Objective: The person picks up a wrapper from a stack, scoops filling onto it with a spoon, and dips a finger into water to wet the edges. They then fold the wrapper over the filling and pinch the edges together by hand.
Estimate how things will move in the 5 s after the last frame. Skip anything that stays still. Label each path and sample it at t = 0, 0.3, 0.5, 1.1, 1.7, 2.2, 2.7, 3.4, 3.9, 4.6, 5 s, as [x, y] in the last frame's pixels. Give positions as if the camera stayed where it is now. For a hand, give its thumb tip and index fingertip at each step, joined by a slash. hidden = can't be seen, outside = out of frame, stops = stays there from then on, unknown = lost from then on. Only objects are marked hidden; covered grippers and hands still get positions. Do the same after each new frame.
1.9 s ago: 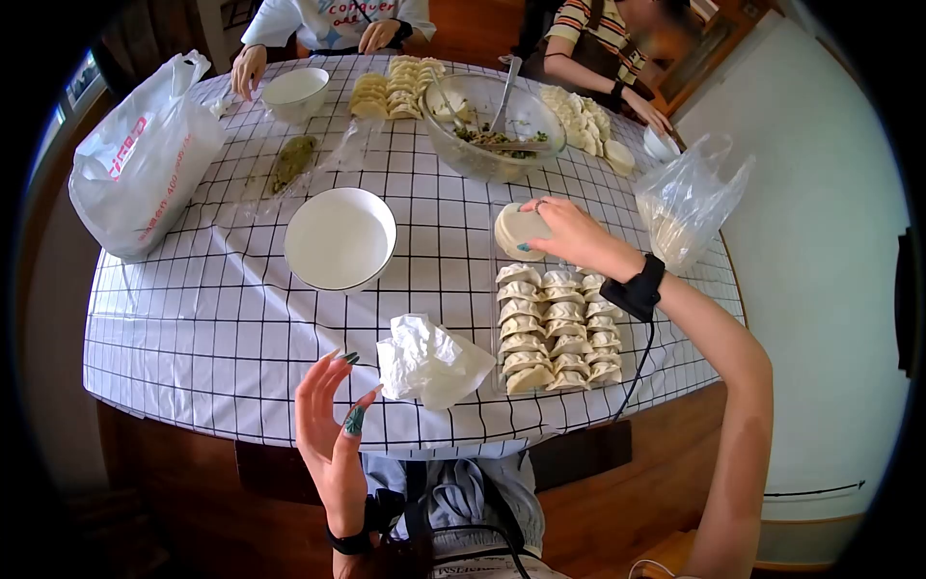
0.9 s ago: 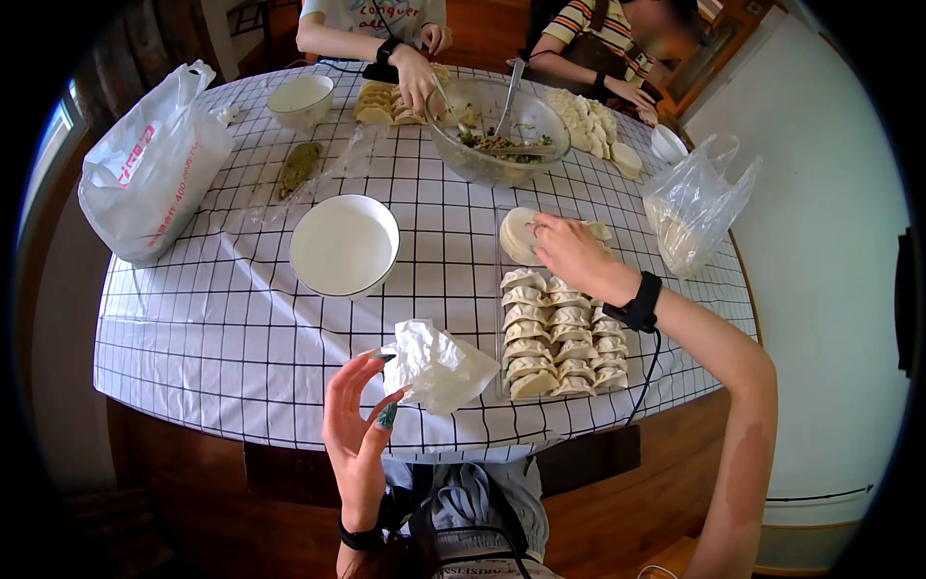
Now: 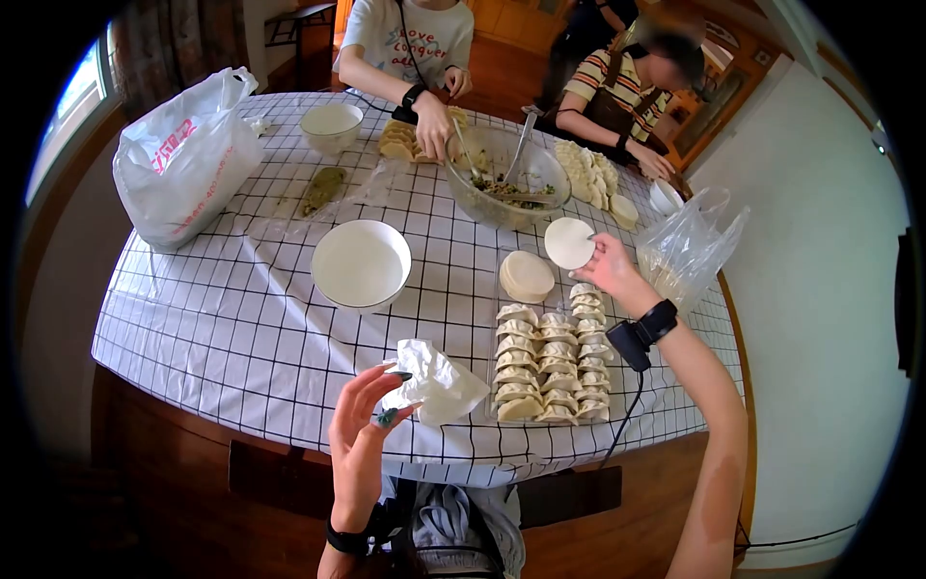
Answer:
round dumpling wrapper: [570, 243] [560, 271] [523, 336] [509, 399] [532, 380] [501, 437] [525, 351] [485, 275] [486, 273] [485, 268] [484, 264]
flat metal spoon: [524, 195] [524, 195] [524, 195] [524, 195] [524, 195] [524, 195] [524, 195] [515, 197] [510, 201] [505, 194] [524, 184]
left hand: [383, 416]/[380, 363] [410, 413]/[425, 362] [427, 375]/[476, 352] [476, 363]/[540, 348] [476, 376]/[534, 370] [480, 370]/[538, 354] [510, 285]/[563, 273] [479, 227]/[499, 231] [476, 225]/[497, 231] [474, 220]/[496, 226] [459, 214]/[493, 226]
right hand: [593, 230]/[579, 235] [610, 255]/[604, 270] [583, 310]/[556, 323] [553, 382]/[544, 380] [571, 363]/[565, 362] [552, 405]/[540, 387] [633, 308]/[615, 275] [560, 186]/[561, 177] [541, 185]/[538, 175] [532, 188]/[530, 179] [566, 165]/[559, 162]

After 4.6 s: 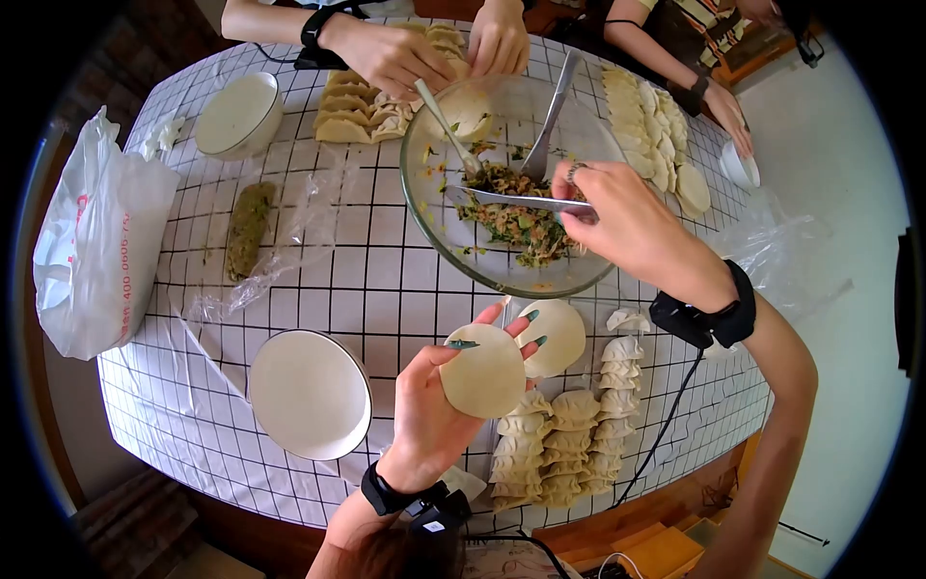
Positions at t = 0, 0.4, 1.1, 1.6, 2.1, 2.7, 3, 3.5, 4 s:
round dumpling wrapper: [482, 371] [481, 364] [476, 354] [479, 352] [472, 348] [475, 350] [475, 350] [470, 350] [469, 342]
flat metal spoon: [524, 201] [559, 207] [564, 258] [577, 249] [561, 240] [578, 240] [566, 246] [574, 246] [564, 259]
left hand: [456, 343]/[501, 305] [429, 331]/[496, 307] [433, 326]/[492, 306] [438, 326]/[496, 303] [431, 322]/[491, 299] [435, 325]/[493, 300] [435, 325]/[493, 300] [430, 324]/[489, 299] [426, 315]/[485, 297]
right hand: [572, 222]/[570, 205] [645, 211]/[631, 200] [643, 284]/[620, 246] [657, 277]/[639, 248] [647, 251]/[620, 233] [654, 251]/[643, 236] [635, 266]/[619, 243] [664, 267]/[639, 236] [653, 279]/[615, 253]

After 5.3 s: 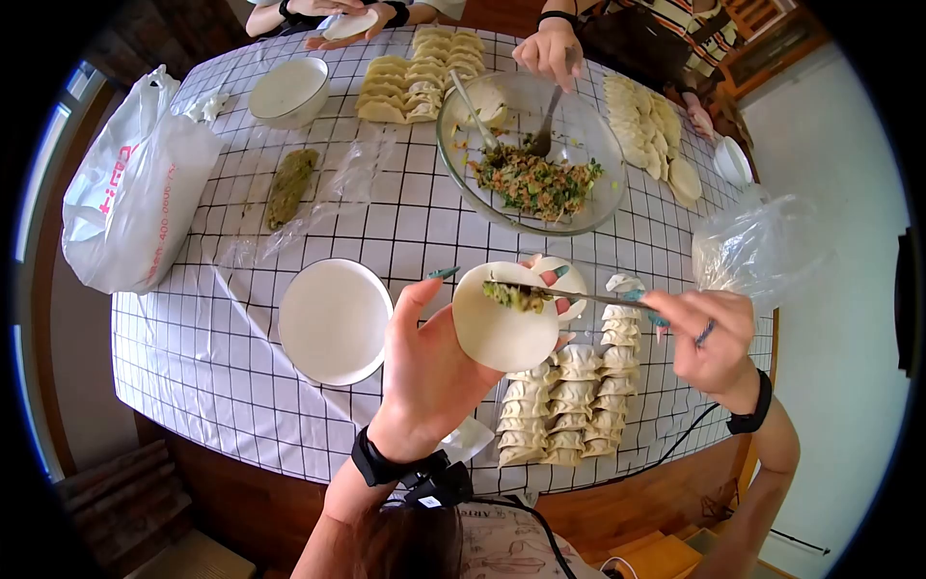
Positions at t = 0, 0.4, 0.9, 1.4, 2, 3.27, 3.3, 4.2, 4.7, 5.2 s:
round dumpling wrapper: [505, 317] [512, 342] [529, 350] [534, 378] [523, 400] [526, 410] [526, 408] [540, 440] [540, 431] [540, 439]
flat metal spoon: [572, 295] [577, 340] [576, 348] [605, 373] [594, 386] [562, 413] [562, 411] [617, 420] [613, 406] [603, 420]
left hand: [444, 269]/[534, 264] [450, 292]/[550, 283] [473, 300]/[562, 292] [475, 326]/[572, 318] [464, 344]/[568, 340] [450, 338]/[576, 345] [446, 334]/[573, 342] [488, 366]/[584, 379] [510, 364]/[593, 380] [511, 365]/[597, 393]
right hand: [673, 317]/[649, 295] [686, 359]/[663, 340] [675, 376]/[660, 361] [696, 408]/[692, 395] [694, 400]/[686, 380] [659, 448]/[652, 437] [660, 449]/[653, 437] [721, 363]/[698, 380] [726, 395]/[718, 397] [714, 412]/[710, 410]

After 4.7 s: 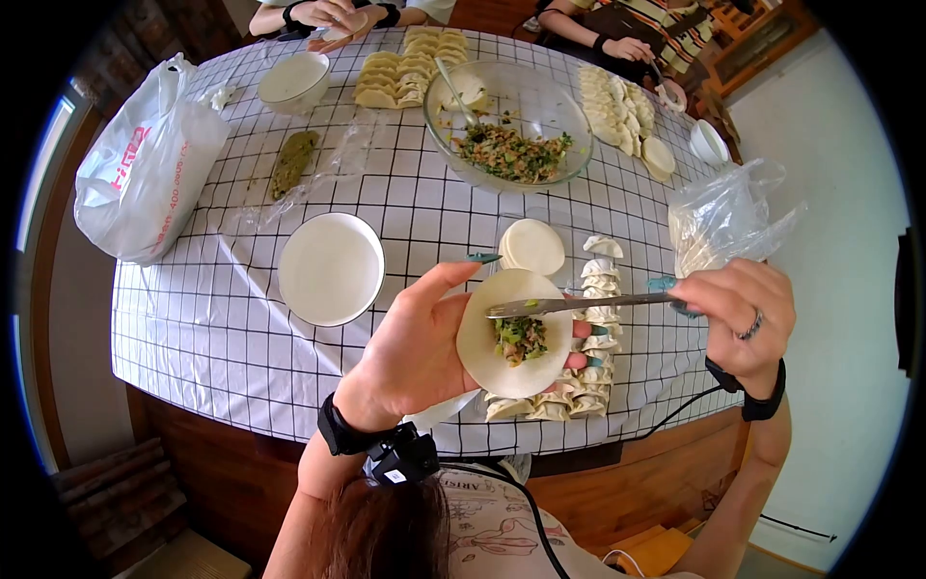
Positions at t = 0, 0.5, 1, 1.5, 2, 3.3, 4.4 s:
round dumpling wrapper: [515, 333] [515, 338] [503, 317] [487, 248] [490, 228] [476, 216] [457, 229]
flat metal spoon: [582, 303] [573, 317] [582, 278] [553, 148] [519, 143] [543, 208] [639, 180]
left hand: [481, 261]/[562, 287] [481, 257]/[567, 298] [470, 252]/[549, 275] [461, 219]/[510, 224] [465, 207]/[505, 211] [434, 187]/[496, 190] [407, 194]/[480, 192]
right hand: [692, 289]/[681, 281] [685, 309]/[674, 290] [690, 266]/[679, 259] [605, 156]/[596, 151] [562, 160]/[556, 153] [633, 196]/[611, 194] [680, 209]/[660, 190]

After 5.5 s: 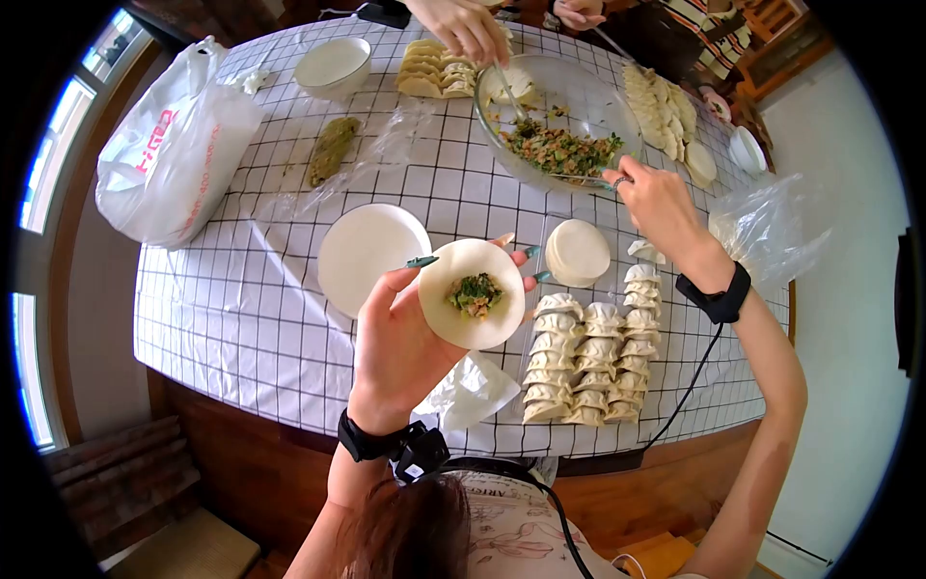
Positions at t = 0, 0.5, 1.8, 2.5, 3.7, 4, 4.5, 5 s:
round dumpling wrapper: [472, 294] [420, 396] [381, 418] [484, 446] [489, 455] [481, 455] [411, 420] [381, 426]
flat metal spoon: [582, 178] [597, 165] stops
left hand: [419, 256]/[501, 243] [369, 377]/[447, 342] [331, 404]/[394, 369] [437, 428]/[498, 402] [442, 440]/[499, 420] [430, 438]/[494, 420] [349, 411]/[409, 389] [323, 418]/[386, 383]
right hand: [620, 184]/[617, 177] [642, 213]/[651, 177] [413, 357]/[403, 306] [517, 502]/[524, 434] [470, 502]/[483, 420] [462, 495]/[478, 417] [399, 391]/[402, 339] [374, 330]/[379, 276]

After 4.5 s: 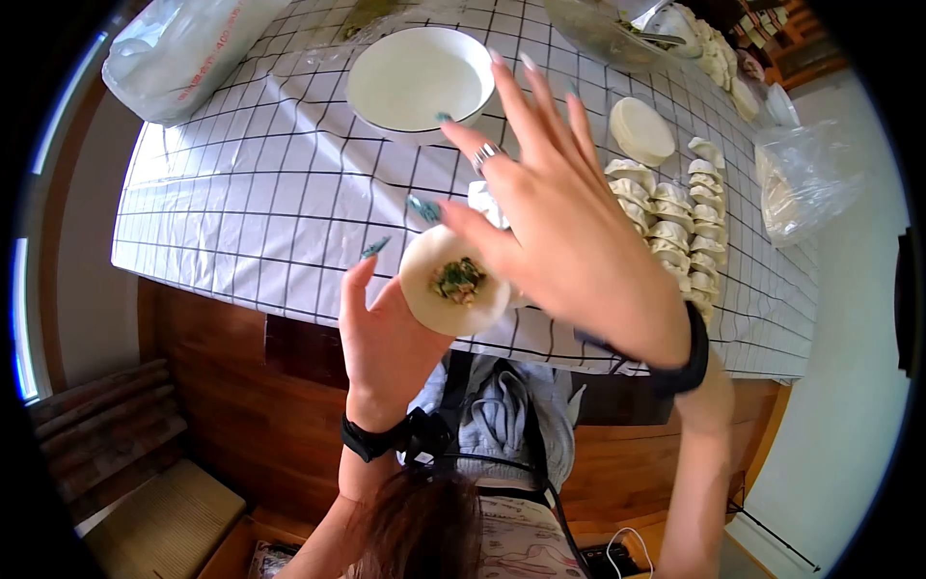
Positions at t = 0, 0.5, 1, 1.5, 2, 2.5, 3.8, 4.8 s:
round dumpling wrapper: [454, 279] [411, 276] [525, 307] [576, 301] [579, 278] [565, 272] [458, 349] [504, 338]
crumpled white tissue: [489, 203] [489, 203] [489, 203] [489, 203] [489, 203] [489, 203] [522, 227] [526, 230]
left hand: [362, 254]/[454, 236] [321, 250]/[425, 215] [423, 270]/[536, 254] [494, 255]/[581, 253] [492, 224]/[597, 221] [479, 231]/[573, 219] [347, 282]/[462, 282] [391, 286]/[506, 274]
right hand: [454, 196]/[467, 125] [419, 136]/[435, 73] [484, 366]/[501, 256] unknown

